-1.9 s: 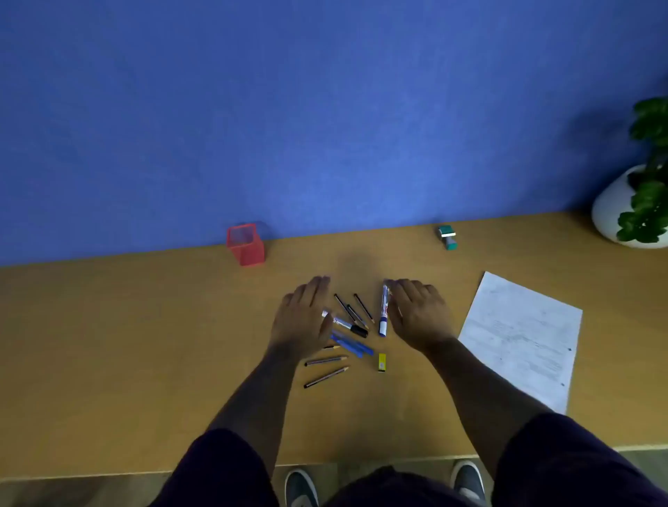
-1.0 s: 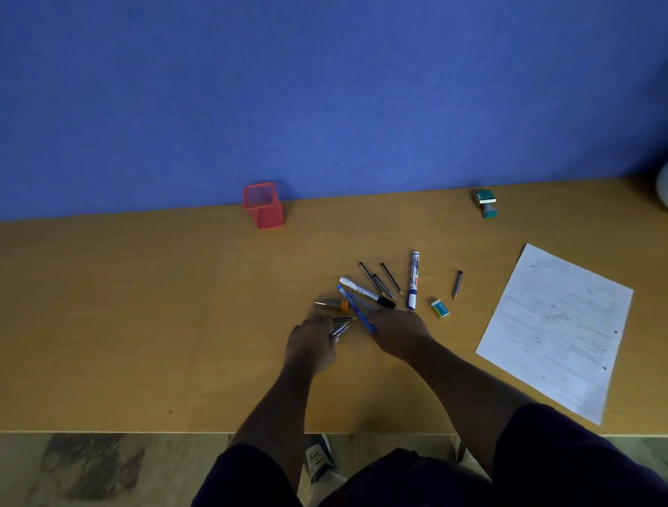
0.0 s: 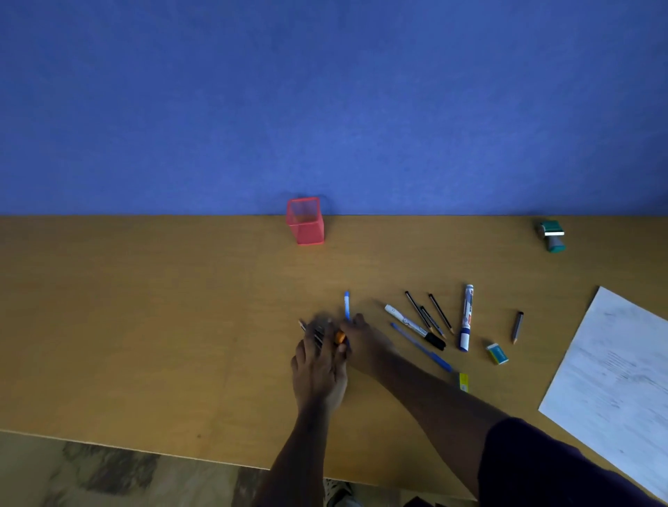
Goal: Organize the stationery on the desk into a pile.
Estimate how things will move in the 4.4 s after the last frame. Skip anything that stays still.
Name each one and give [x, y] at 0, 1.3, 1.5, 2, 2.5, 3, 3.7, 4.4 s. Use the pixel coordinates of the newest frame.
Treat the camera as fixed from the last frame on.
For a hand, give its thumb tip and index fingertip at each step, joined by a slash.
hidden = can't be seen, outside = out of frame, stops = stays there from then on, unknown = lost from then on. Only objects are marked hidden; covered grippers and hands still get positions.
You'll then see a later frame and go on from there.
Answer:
white marker with blue band: [467, 317] [467, 317] [467, 317] [467, 317] [467, 317] [467, 317] [467, 317] [446, 306]
white marker with black cap: [414, 326] [414, 326] [414, 326] [404, 323] [352, 327] [308, 326] [319, 358] [319, 358]
orange-collared screwdriver: [339, 336] [275, 327] stops
blue pen: [348, 308] [288, 319] stops
black ballpoint pen: [310, 332] hidden hidden [261, 386] stops
dark pencil: [415, 307] [415, 307] [415, 307] [415, 307] [415, 307] [411, 299] [360, 332] [315, 316]
left hand: [342, 348]/[330, 322] [280, 365]/[251, 351] [281, 371]/[262, 353] [320, 357]/[300, 330] [367, 365]/[356, 330] [313, 369]/[305, 328] [345, 361]/[351, 323] [321, 355]/[317, 325]
right hand: [342, 344]/[338, 326] [359, 359]/[343, 331] [365, 360]/[345, 336] [416, 342]/[419, 329] [371, 352]/[362, 347] [404, 345]/[402, 319] [391, 358]/[372, 317] [443, 332]/[437, 316]

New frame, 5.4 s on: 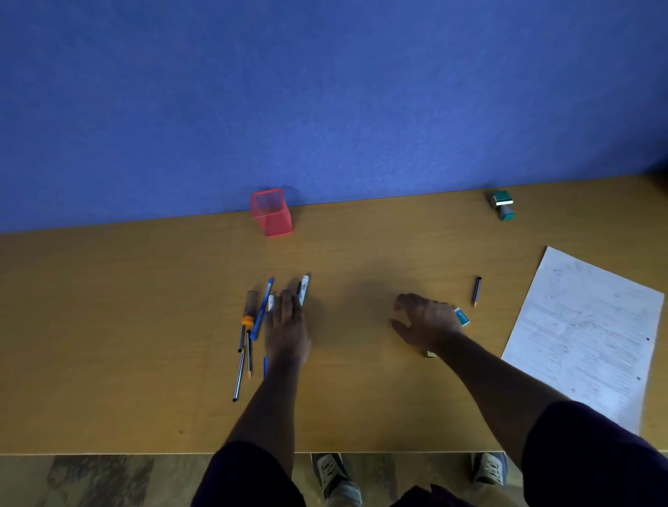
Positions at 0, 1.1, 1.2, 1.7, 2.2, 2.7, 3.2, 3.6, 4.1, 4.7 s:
white marker with blue band: [303, 292] [285, 296] stops
short dark pencil: [476, 291] [465, 282] [453, 287] [436, 314] [419, 309] [348, 308] [287, 318] hidden hidden hidden
teal eraser: [461, 317] hidden hidden [460, 331] [401, 330] [345, 330] [291, 330] [285, 326] [277, 322] [277, 322]
left hand: [296, 324]/[288, 289] [392, 368]/[412, 342] [391, 365]/[414, 332] [438, 353]/[465, 335] [413, 350]/[429, 332] [368, 339]/[366, 321] [288, 343]/[284, 334] [278, 338]/[279, 330] [311, 344]/[311, 316] [475, 315]/[466, 306]
right hand: [390, 322]/[397, 308] [451, 306]/[455, 284] [449, 311]/[445, 294] [472, 313]/[460, 300] [435, 324]/[424, 312] [368, 328]/[355, 318] [310, 323]/[297, 303] [296, 325]/[277, 301] [352, 311]/[339, 296] [534, 315]/[548, 299]

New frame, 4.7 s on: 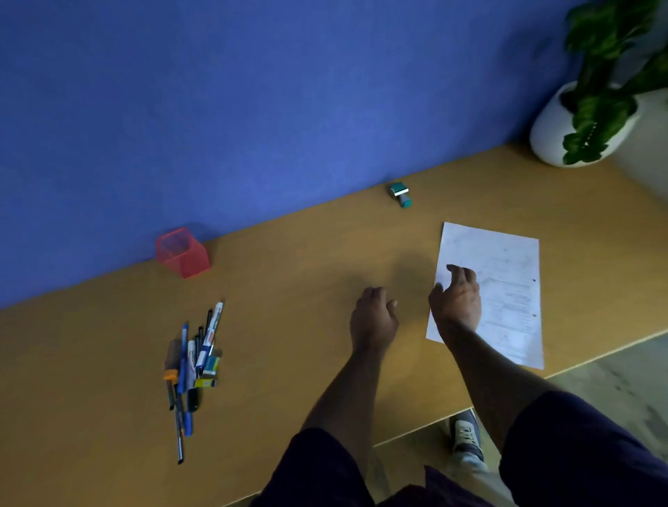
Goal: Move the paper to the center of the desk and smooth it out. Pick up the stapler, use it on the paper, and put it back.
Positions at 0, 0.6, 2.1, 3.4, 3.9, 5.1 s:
printed paper sheet: [490, 292] [482, 292] [391, 277] [333, 297] [333, 297] [335, 284]
left hand: [393, 301]/[385, 295] [453, 307]/[436, 297] [369, 301]/[331, 294] [318, 347]/[304, 316] [326, 347]/[310, 321] [402, 225]/[399, 205]
right hand: [441, 287]/[449, 269] [510, 307]/[547, 319] [444, 305]/[440, 295] [395, 318]/[365, 298] [393, 311]/[365, 297] [406, 225]/[404, 207]

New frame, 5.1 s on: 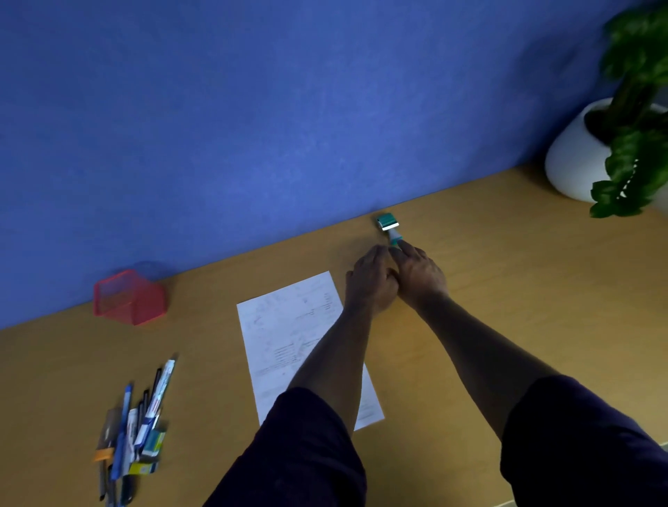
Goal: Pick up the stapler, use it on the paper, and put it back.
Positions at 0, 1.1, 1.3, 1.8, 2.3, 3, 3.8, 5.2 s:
teal stamp: [390, 229] [375, 257] [362, 281] [325, 350] [302, 379] hidden hidden hidden
left hand: [387, 273]/[386, 247] [371, 277]/[368, 263] [350, 297]/[354, 288] [309, 368]/[312, 360] [307, 394]/[309, 388] [294, 407]/[309, 392] [307, 387]/[308, 383] [332, 403]/[326, 391]
right hand: [392, 272]/[392, 249] [382, 274]/[377, 263] [366, 293]/[358, 286] [318, 360]/[319, 359] [296, 393]/[317, 393] [317, 376]/[338, 388] [319, 359]/[340, 391] [317, 367]/[349, 388]

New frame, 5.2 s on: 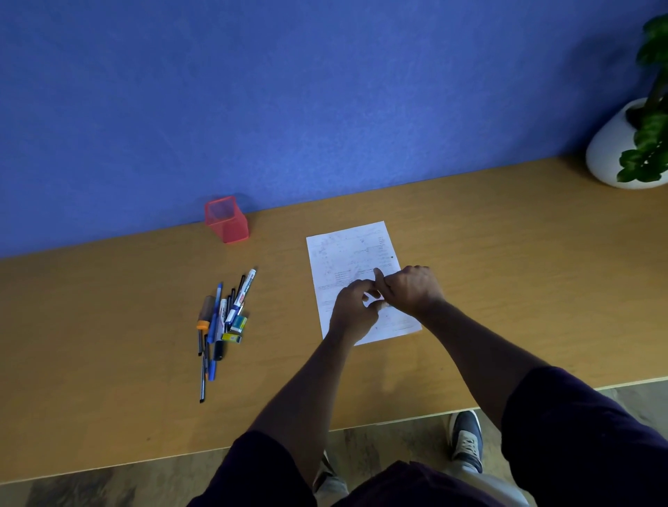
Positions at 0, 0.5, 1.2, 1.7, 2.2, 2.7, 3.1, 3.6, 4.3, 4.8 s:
teal stamp: hidden [397, 312] hidden hidden hidden hidden hidden hidden [396, 303] [404, 277]
left hand: [386, 303]/[382, 295] [391, 312]/[388, 305] [397, 327]/[390, 318] [397, 327]/[391, 320] [396, 327]/[390, 319] [393, 327]/[386, 325] [393, 328]/[388, 324] [392, 326]/[388, 324] [391, 298]/[394, 299] [404, 273]/[407, 293]
right hand: [379, 272]/[401, 294] [384, 281]/[409, 303] [384, 304]/[408, 318] [392, 307]/[415, 326] [390, 305]/[412, 326] [392, 306]/[412, 326] [391, 307]/[411, 324] [390, 302]/[409, 322] [393, 282]/[413, 301] [411, 283]/[417, 288]

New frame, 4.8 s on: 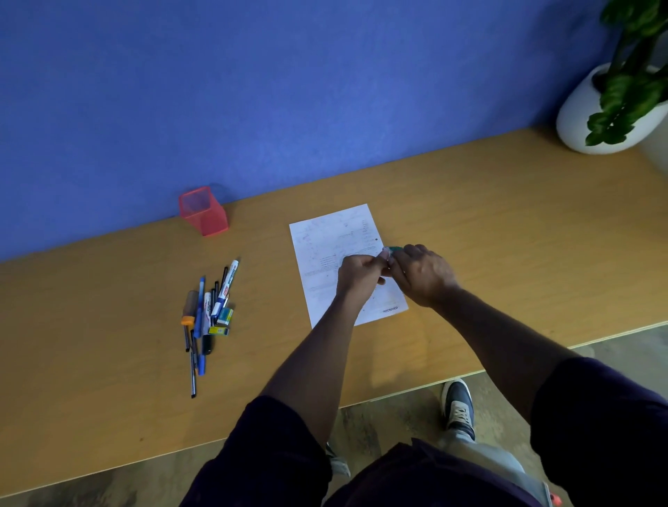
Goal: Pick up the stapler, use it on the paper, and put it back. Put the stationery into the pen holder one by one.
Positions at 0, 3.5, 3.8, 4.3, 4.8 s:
teal stamp: [387, 254] [421, 169] stops
left hand: [387, 251]/[392, 270] [368, 258]/[358, 242] [340, 276]/[323, 258] [265, 305]/[257, 289] [217, 320]/[220, 306]
right hand: [395, 260]/[400, 264] [380, 253]/[381, 242] [364, 270]/[361, 258] [303, 295]/[293, 293] [245, 308]/[219, 292]

